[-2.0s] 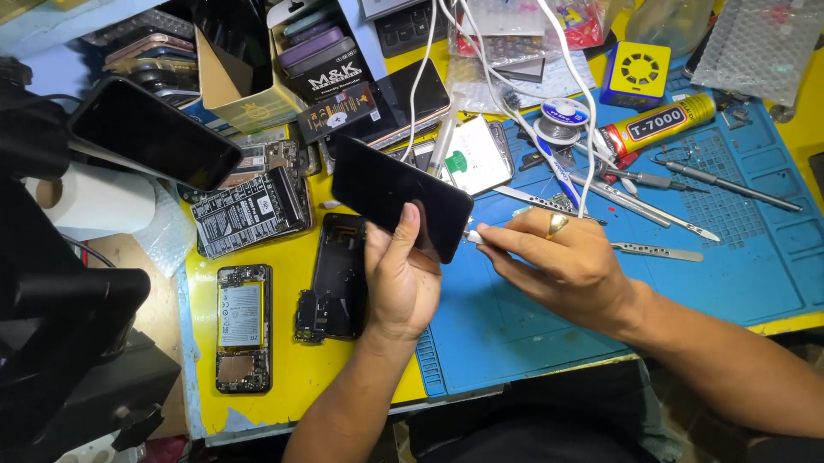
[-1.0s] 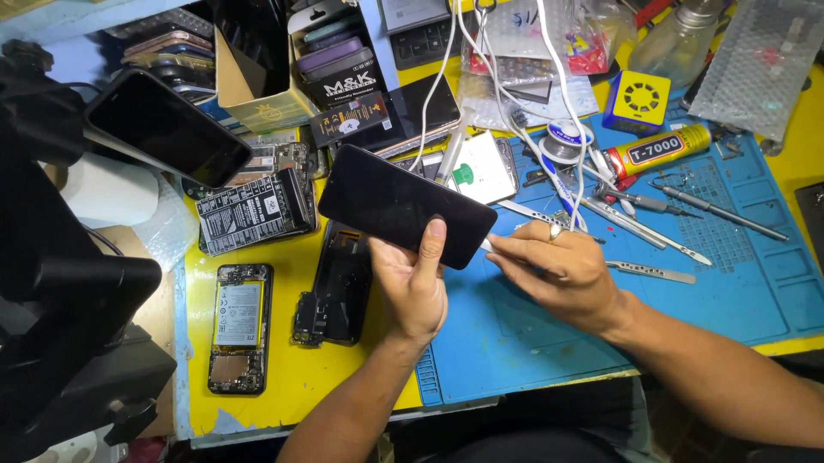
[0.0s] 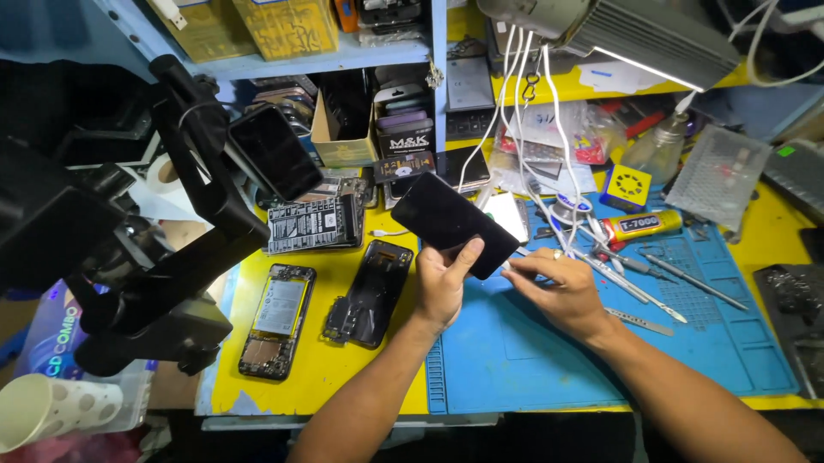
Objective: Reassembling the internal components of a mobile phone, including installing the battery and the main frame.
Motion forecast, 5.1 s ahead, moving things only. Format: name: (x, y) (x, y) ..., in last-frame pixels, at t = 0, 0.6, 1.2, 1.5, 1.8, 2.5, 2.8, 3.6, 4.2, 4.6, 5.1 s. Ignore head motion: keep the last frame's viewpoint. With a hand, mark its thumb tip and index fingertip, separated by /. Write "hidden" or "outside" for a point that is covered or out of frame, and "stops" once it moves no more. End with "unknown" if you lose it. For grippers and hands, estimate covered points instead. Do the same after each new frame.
black smartphone with open back and green battery tab: (455, 225) (452, 223) (456, 225) (459, 229) (467, 229) (461, 228) (465, 229) (458, 226) (459, 229) (455, 232) (446, 298)
white charging cable: (506, 266) (502, 268) (507, 270) (510, 275) (512, 277) (509, 275) (514, 277) (511, 268) (525, 267) (516, 272) (559, 241)
left hand: (482, 241)/(473, 221) (472, 239)/(466, 224) (475, 242)/(471, 231) (482, 246)/(478, 233) (488, 259)/(484, 241) (485, 257)/(484, 240) (487, 256)/(494, 254) (485, 257)/(477, 242) (478, 253)/(475, 240) (479, 254)/(473, 232) (481, 333)/(472, 314)
right hand: (507, 273)/(508, 267) (504, 275)/(503, 268) (502, 276)/(503, 270) (501, 279)/(504, 278) (501, 281)/(506, 281) (508, 279)/(513, 269) (557, 281)/(566, 368) (506, 270)/(516, 259) (511, 272)/(520, 262) (510, 276)/(514, 268) (507, 390)/(509, 329)

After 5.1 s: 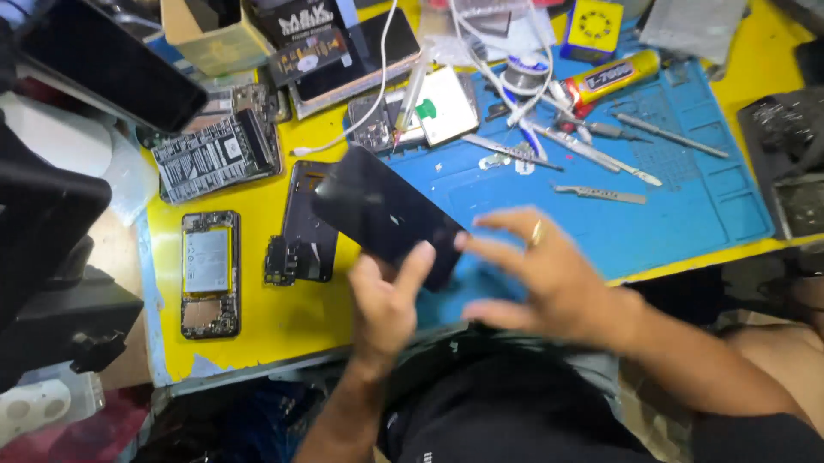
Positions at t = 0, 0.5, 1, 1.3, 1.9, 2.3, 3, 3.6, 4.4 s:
black smartphone with open back and green battery tab: (389, 216) (489, 265) (498, 270) (490, 274) (480, 277) (484, 277) (482, 276) (482, 274) (476, 271)
black motherboard cover frame: (281, 261) (281, 261) (273, 261) (284, 263) (294, 247) (483, 231) (466, 235) (470, 233) (468, 228)
gray precision screwdriver: (608, 131) (608, 131) (608, 131) (608, 131) (608, 131) (608, 131) (608, 131) (608, 131) (574, 129)
left hand: (431, 250)/(420, 229) (482, 334)/(455, 276) (265, 264)/(249, 244) (288, 279)/(256, 252) (291, 251)/(269, 231) (461, 224)/(462, 199) (423, 243)/(430, 235) (435, 237)/(435, 230) (431, 232)/(450, 216)
right hand: (467, 307)/(459, 241) (517, 335)/(504, 303) (526, 331)/(511, 311) (518, 336)/(504, 330) (529, 360)/(528, 352) (493, 245)/(481, 216) (482, 230)/(459, 214) (483, 227)/(459, 210) (559, 148)/(550, 137)

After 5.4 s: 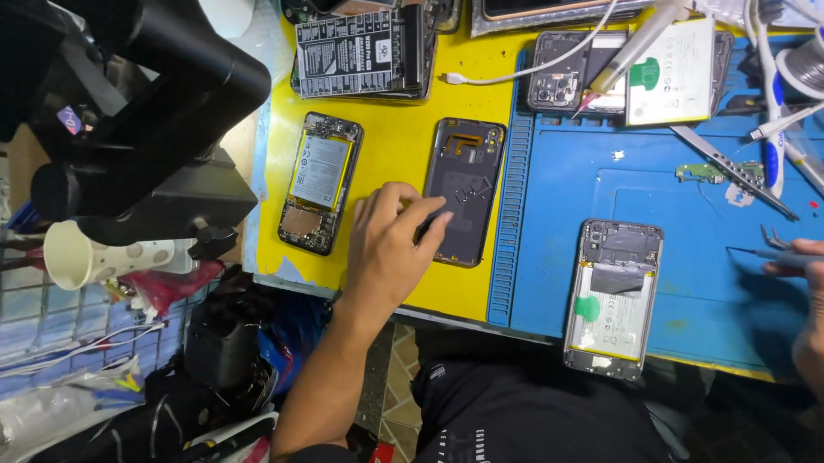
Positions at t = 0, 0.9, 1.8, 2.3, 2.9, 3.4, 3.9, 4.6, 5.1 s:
gray precision screwdriver: (792, 260) (756, 256) (714, 257) (686, 245) (690, 244) (681, 242) (674, 241) (713, 240) (733, 222)
left hand: (446, 218)/(439, 198) (603, 238)/(582, 233) (659, 241)/(674, 241) (649, 235)/(671, 232) (634, 230)/(640, 225) (633, 229)/(640, 226) (630, 230)/(637, 225) (619, 235)/(633, 216) (611, 159)/(617, 153)
right hand: (820, 264)/(795, 246) (739, 260)/outside (755, 256)/(802, 233) (688, 266)/(746, 226) (751, 233)/(744, 214) (730, 239)/(737, 210) (710, 235)/(727, 219) (714, 252)/(752, 218) (703, 247)/(791, 195)

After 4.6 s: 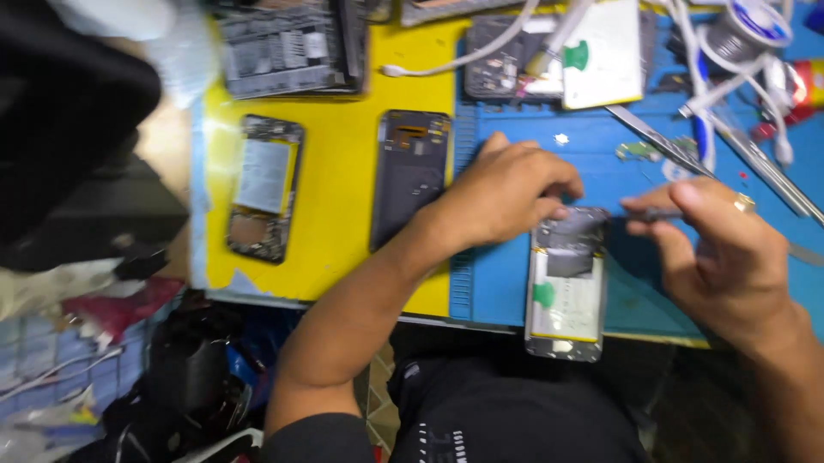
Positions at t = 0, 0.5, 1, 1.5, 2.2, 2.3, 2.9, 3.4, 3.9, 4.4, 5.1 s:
gray precision screwdriver: (657, 215) (678, 206) (686, 207) (683, 211) (676, 212) (674, 213) (673, 212) (683, 209) (711, 226) (636, 210) (567, 207)
left hand: (569, 217)/(582, 197) (551, 142)/(557, 136) outside outside outside (322, 46)/(300, 18) (394, 171)/(395, 160) (421, 192)/(421, 208) (544, 227)/(522, 223) (570, 217)/(569, 212) (524, 214)/(552, 212)
right hand: (654, 227)/(682, 190) (644, 223)/(715, 166) (652, 227)/(729, 165) (648, 230)/(721, 172) (646, 233)/(715, 176) (644, 232)/(708, 177) (644, 229)/(712, 173) (649, 227)/(720, 170) (680, 241)/(769, 198) (633, 232)/(690, 191) (595, 223)/(587, 197)

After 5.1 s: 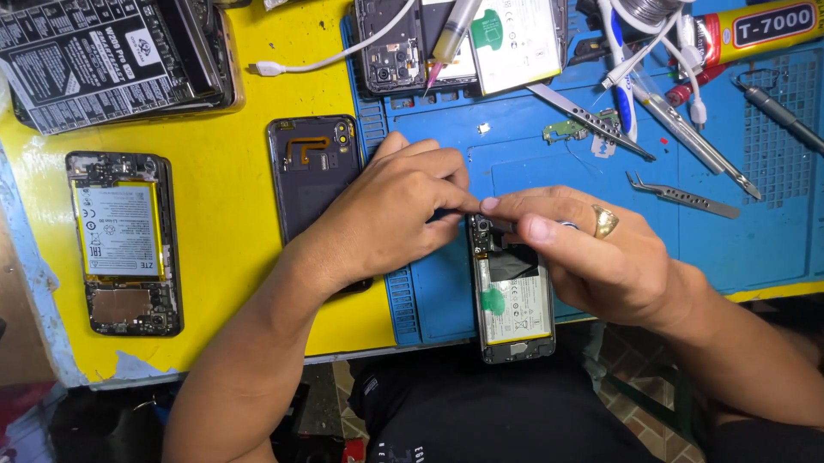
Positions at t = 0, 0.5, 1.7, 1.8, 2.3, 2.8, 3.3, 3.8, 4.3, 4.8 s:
gray precision screwdriver: (509, 225) (494, 217) (488, 236) (493, 234) (609, 193) (639, 200) (641, 205) (626, 273) (615, 269) (584, 276)
left hand: (458, 220)/(488, 214) (473, 225)/(473, 213) (478, 237)/(471, 219) (470, 228)/(469, 211) (309, 235)/(304, 223) (324, 222)/(315, 218) (311, 222)/(303, 226) (512, 251)/(520, 242) (522, 250)/(519, 249) (511, 253)/(524, 253)
right hand: (540, 234)/(531, 219) (512, 238)/(502, 219) (510, 236)/(493, 205) (517, 226)/(495, 203) (622, 183)/(674, 135) (658, 200)/(695, 149) (650, 210)/(697, 160) (631, 282)/(687, 275) (616, 271)/(683, 274) (626, 295)/(601, 294)

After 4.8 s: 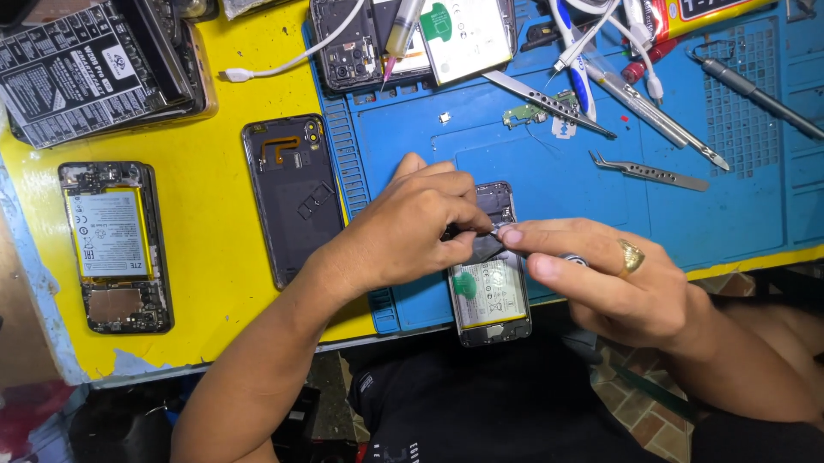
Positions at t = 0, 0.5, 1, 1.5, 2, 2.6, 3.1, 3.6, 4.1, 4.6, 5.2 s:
gray precision screwdriver: (528, 248) (512, 238) (507, 243) (505, 247) (504, 246) (503, 244) (510, 238) (566, 231) (504, 250) (461, 252) (459, 249)
left hand: (476, 237)/(489, 237) (458, 205)/(463, 197) (298, 221)/(292, 213) (311, 208)/(302, 211) (305, 192)/(305, 206) (436, 235)/(428, 228) (479, 235)/(474, 233) (503, 226)/(500, 227) (438, 234)/(459, 237) (433, 240)/(443, 245) (434, 217)/(422, 208)
right hand: (570, 265)/(540, 263) (542, 252)/(527, 245) (542, 229)/(523, 229) (538, 229)/(517, 242) (522, 232)/(513, 234) (491, 259)/(504, 243) (518, 233)/(515, 232) (574, 229)/(609, 214) (526, 270)/(515, 252) (471, 279)/(467, 261) (458, 272)/(467, 253)

